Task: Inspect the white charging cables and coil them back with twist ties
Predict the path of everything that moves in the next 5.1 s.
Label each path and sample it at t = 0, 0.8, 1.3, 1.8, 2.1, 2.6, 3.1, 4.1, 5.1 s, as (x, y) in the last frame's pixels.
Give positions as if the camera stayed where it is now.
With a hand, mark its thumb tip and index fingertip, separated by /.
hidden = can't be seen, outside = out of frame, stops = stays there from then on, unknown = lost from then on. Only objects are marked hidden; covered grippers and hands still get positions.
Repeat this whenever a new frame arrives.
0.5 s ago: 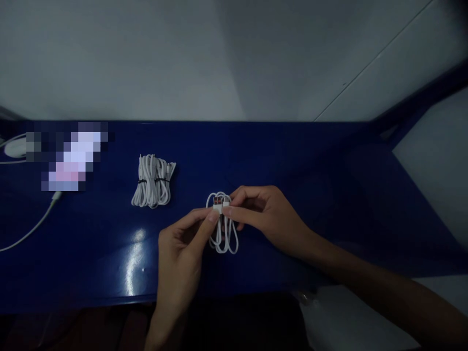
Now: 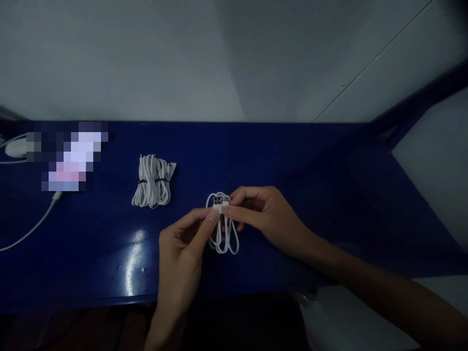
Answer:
white USB charging cable: (223, 223) (224, 222) (224, 223) (223, 222) (223, 223) (222, 222) (221, 220) (219, 212) (224, 205)
left hand: (221, 210)/(224, 205) (221, 209)/(225, 205) (221, 209)/(226, 205) (219, 210)/(223, 204) (218, 210)/(222, 206) (209, 208)/(217, 207) (209, 208)/(205, 206) (204, 206)/(209, 200) (198, 204)/(210, 200)
right hand: (217, 216)/(227, 217) (218, 217)/(229, 216) (218, 218)/(230, 215) (219, 219)/(231, 215) (219, 219)/(229, 215) (218, 216)/(228, 215) (221, 203)/(231, 209) (230, 190)/(239, 195) (239, 174)/(243, 182)

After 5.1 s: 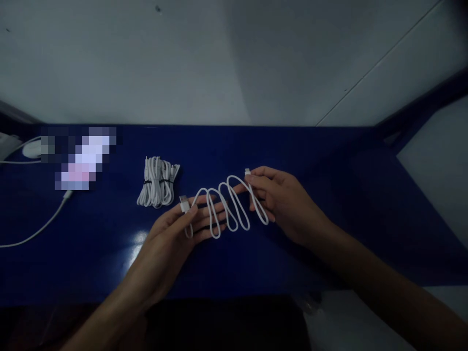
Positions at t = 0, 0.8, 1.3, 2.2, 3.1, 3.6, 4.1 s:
left hand: (200, 204)/(212, 200) (200, 185)/(218, 184) (201, 185)/(219, 181) (213, 193)/(228, 196) (215, 198)/(229, 195) (210, 197)/(223, 200) (211, 198)/(218, 199)
right hand: (240, 175)/(244, 183) (260, 166)/(262, 181) (252, 175)/(251, 194) (242, 194)/(239, 200) (235, 203)/(227, 204) (236, 201)/(230, 199) (239, 193)/(234, 194)

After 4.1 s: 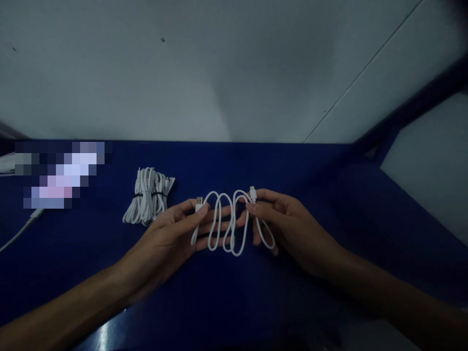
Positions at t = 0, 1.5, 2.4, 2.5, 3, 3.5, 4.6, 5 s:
white USB charging cable: (230, 222) (234, 220) (232, 216) stops
left hand: (212, 208)/(220, 210) (208, 205)/(216, 214) (206, 203)/(217, 209) (206, 202)/(217, 207) (202, 200)/(218, 201) (206, 201)/(217, 201) stops
right hand: (243, 201)/(237, 205) (244, 201)/(241, 209) (248, 194)/(243, 206) (249, 195)/(245, 206) (249, 193)/(245, 204) (251, 192)/(245, 205) (251, 192)/(246, 204) (254, 188)/(248, 204)

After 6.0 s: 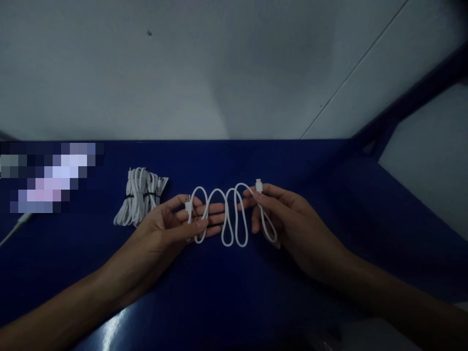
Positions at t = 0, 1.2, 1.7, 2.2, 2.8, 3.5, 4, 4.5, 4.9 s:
left hand: (212, 217)/(210, 207) (200, 201)/(207, 204) (201, 201)/(212, 203) (201, 202)/(212, 204) (202, 201)/(212, 204) (200, 203)/(210, 204) (199, 203)/(206, 197) stops

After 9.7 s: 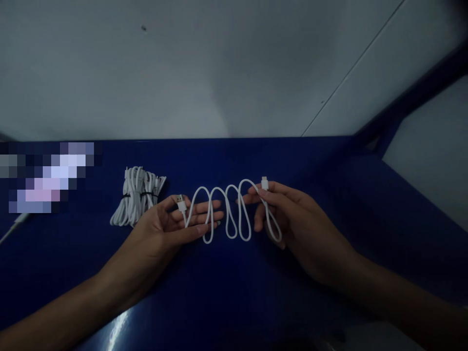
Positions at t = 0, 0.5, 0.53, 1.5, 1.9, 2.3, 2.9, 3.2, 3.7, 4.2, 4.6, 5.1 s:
left hand: (213, 224)/(195, 208) (213, 222)/(194, 207) (213, 222)/(194, 207) (212, 222)/(194, 207) (213, 223)/(193, 208) (213, 219)/(193, 206) (209, 212)/(197, 207) (207, 208)/(201, 203) (204, 206)/(198, 195) (201, 205)/(206, 192) (200, 204)/(206, 192) (197, 201)/(209, 192)
right hand: (255, 183)/(244, 198) (254, 183)/(244, 197) (254, 183)/(243, 197) (252, 185)/(243, 199) (253, 185)/(242, 200) (252, 184)/(242, 198) (246, 190)/(242, 203) (247, 189)/(242, 202) (246, 195)/(239, 198) (252, 187)/(244, 193) (249, 188)/(240, 195) (242, 193)/(233, 197)

